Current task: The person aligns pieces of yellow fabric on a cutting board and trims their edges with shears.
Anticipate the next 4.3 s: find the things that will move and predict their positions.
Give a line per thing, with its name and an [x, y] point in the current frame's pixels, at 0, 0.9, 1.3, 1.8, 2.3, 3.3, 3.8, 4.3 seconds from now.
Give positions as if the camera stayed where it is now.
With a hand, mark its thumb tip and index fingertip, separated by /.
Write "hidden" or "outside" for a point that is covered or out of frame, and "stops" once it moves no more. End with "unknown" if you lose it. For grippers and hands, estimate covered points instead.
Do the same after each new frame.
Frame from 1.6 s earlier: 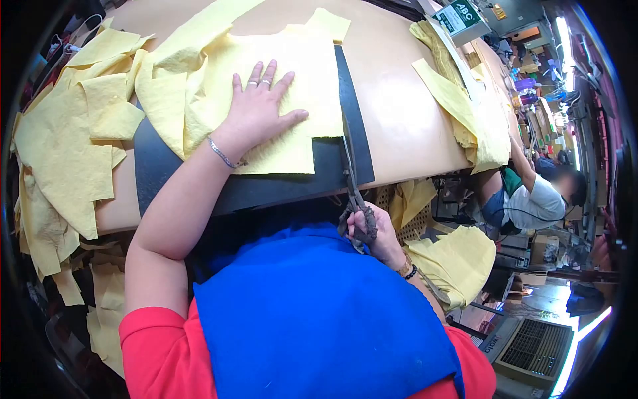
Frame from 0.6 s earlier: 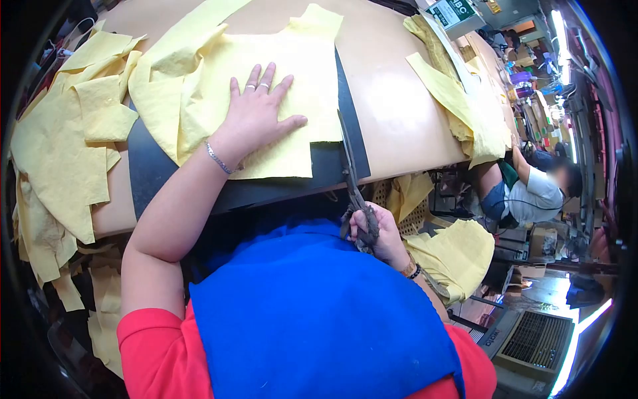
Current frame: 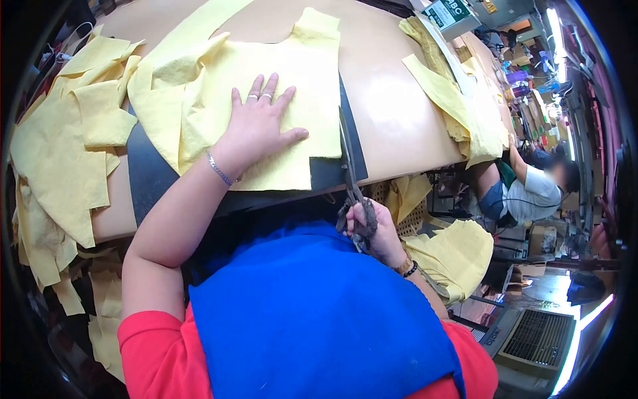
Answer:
yellow U-shaped fabric piece: [249, 102] [250, 107] [250, 109] [250, 132] [252, 145] [251, 158] [250, 164] hidden
large metal shears: [352, 182] [349, 174] [352, 174] [358, 189] [362, 191] [362, 194] [362, 189] [363, 186]
right hand: [354, 205]/[350, 214] [351, 199]/[344, 209] [353, 198]/[346, 207] [361, 212]/[356, 218] [366, 215]/[359, 225] [363, 214]/[357, 218] [364, 208]/[356, 214] [366, 204]/[357, 208]

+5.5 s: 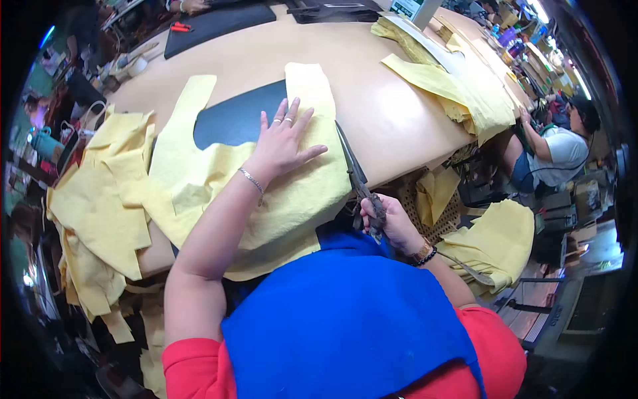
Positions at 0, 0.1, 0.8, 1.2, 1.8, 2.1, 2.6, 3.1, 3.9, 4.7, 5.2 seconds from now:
yellow U-shaped fabric piece: [257, 199] [256, 200] [248, 203] [246, 204] [243, 205] [237, 204] stops
large metal shears: [358, 184] [358, 176] [359, 179] [360, 184] [359, 183] [357, 177] [356, 180] [355, 177] [354, 174] [357, 169] [357, 167]
right hand: [363, 201]/[361, 209] [362, 198]/[360, 209] [361, 195]/[358, 207] [361, 199]/[359, 211] [358, 199]/[358, 210] [356, 193]/[356, 206] [355, 195]/[355, 206] [355, 194]/[356, 205] [354, 192]/[354, 204] [358, 180]/[357, 196] [356, 181]/[354, 194]

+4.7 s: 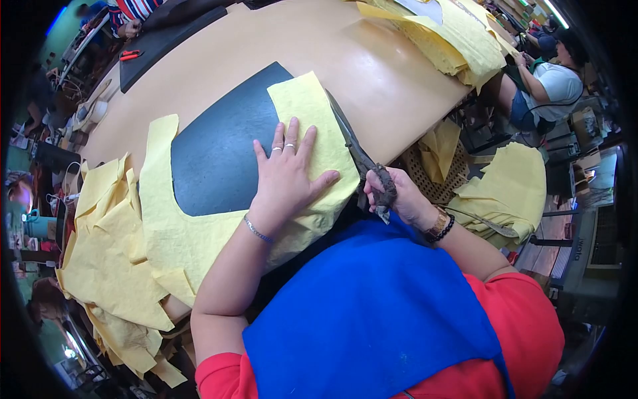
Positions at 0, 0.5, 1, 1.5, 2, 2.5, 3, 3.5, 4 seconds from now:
yellow U-shaped fabric piece: [241, 231] [241, 229] [235, 240] [241, 257] [243, 258] stops
large metal shears: [362, 160] [361, 157] [384, 168] [395, 160] [388, 143] [389, 139] [384, 138] [376, 136] [366, 132]
left hand: [335, 173]/[308, 128] [337, 175]/[311, 129] [316, 171]/[313, 137] [302, 225]/[315, 187] [301, 225]/[312, 188] unknown
right hand: [367, 172]/[368, 188] [364, 174]/[364, 186] [407, 185]/[402, 203] [424, 175]/[420, 180] [420, 161]/[425, 161] [419, 155]/[424, 157] [415, 154]/[421, 156] [407, 152]/[412, 153] [398, 148]/[405, 146]

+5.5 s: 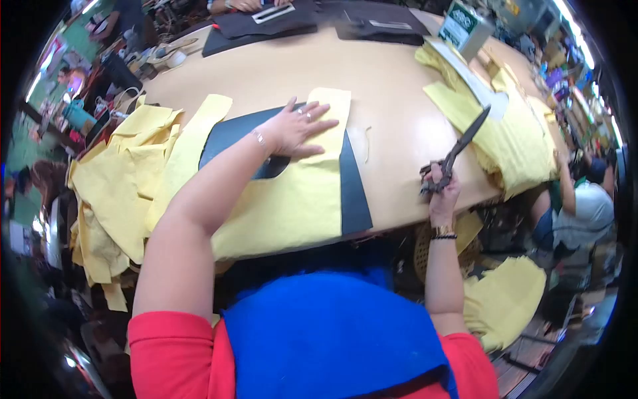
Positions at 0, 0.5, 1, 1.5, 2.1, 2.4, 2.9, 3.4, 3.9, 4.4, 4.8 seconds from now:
yellow U-shaped fabric piece: [269, 204] [274, 208] [267, 169] [226, 139] [208, 177] [208, 177] [214, 187] [230, 174] stops
large metal shears: [454, 153] [449, 151] [451, 151] [446, 154] [397, 202] [351, 242] [333, 245] [315, 238] stops
left hand: [321, 150]/[333, 120] [275, 235]/[253, 198] [255, 141]/[262, 104] [235, 187]/[225, 149] [258, 262]/[270, 232] [268, 255]/[277, 233] [280, 283]/[295, 251] [265, 221]/[243, 177] [271, 225]/[237, 182] unknown
right hand: [435, 166]/[434, 165] [436, 164]/[432, 163] [438, 162]/[434, 167] [437, 162]/[432, 168] [396, 223]/[396, 226] [369, 270]/[376, 270] [337, 258]/[342, 262] [331, 254]/[343, 259] [333, 260]/[342, 263] stops

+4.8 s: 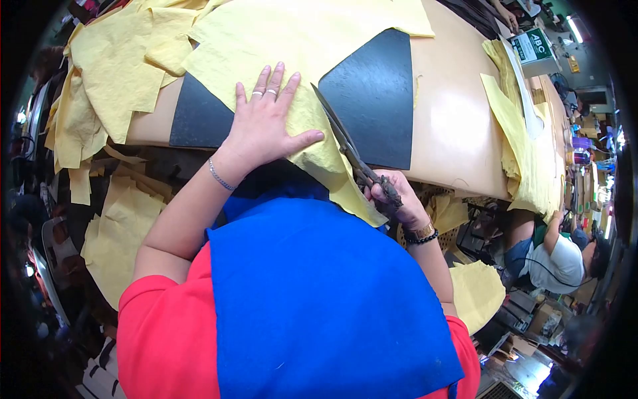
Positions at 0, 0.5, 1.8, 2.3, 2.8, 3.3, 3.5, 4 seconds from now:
yellow U-shaped fabric piece: [283, 57] [287, 57] [293, 67] [293, 73] [295, 76] [298, 77] hidden hidden
large metal shears: [356, 160] [360, 161] [374, 167] [377, 167] [379, 160] [382, 160] stops
right hand: [370, 190]/[368, 194] [372, 192]/[372, 198] [379, 193]/[377, 202] [379, 195]/[378, 203] [383, 188]/[380, 197] stops

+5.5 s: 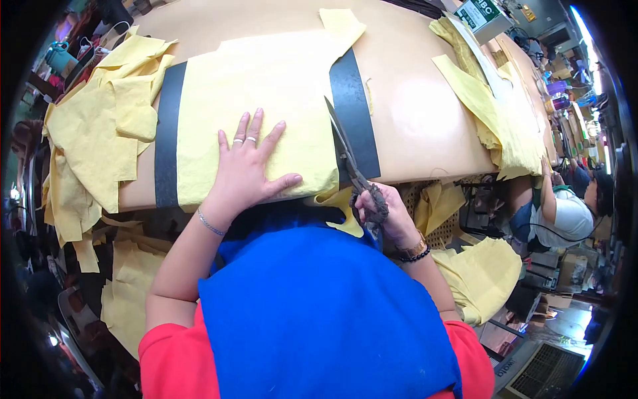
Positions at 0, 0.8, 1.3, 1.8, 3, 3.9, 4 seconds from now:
yellow U-shaped fabric piece: [261, 118] [262, 119] [263, 120] [262, 119] [270, 129] [269, 136] [269, 136]
right hand: [360, 196]/[359, 202] [360, 198]/[359, 204] [357, 195]/[357, 202] [357, 194]/[355, 200] [360, 214]/[363, 218] [363, 210]/[362, 213] [364, 209]/[362, 212]

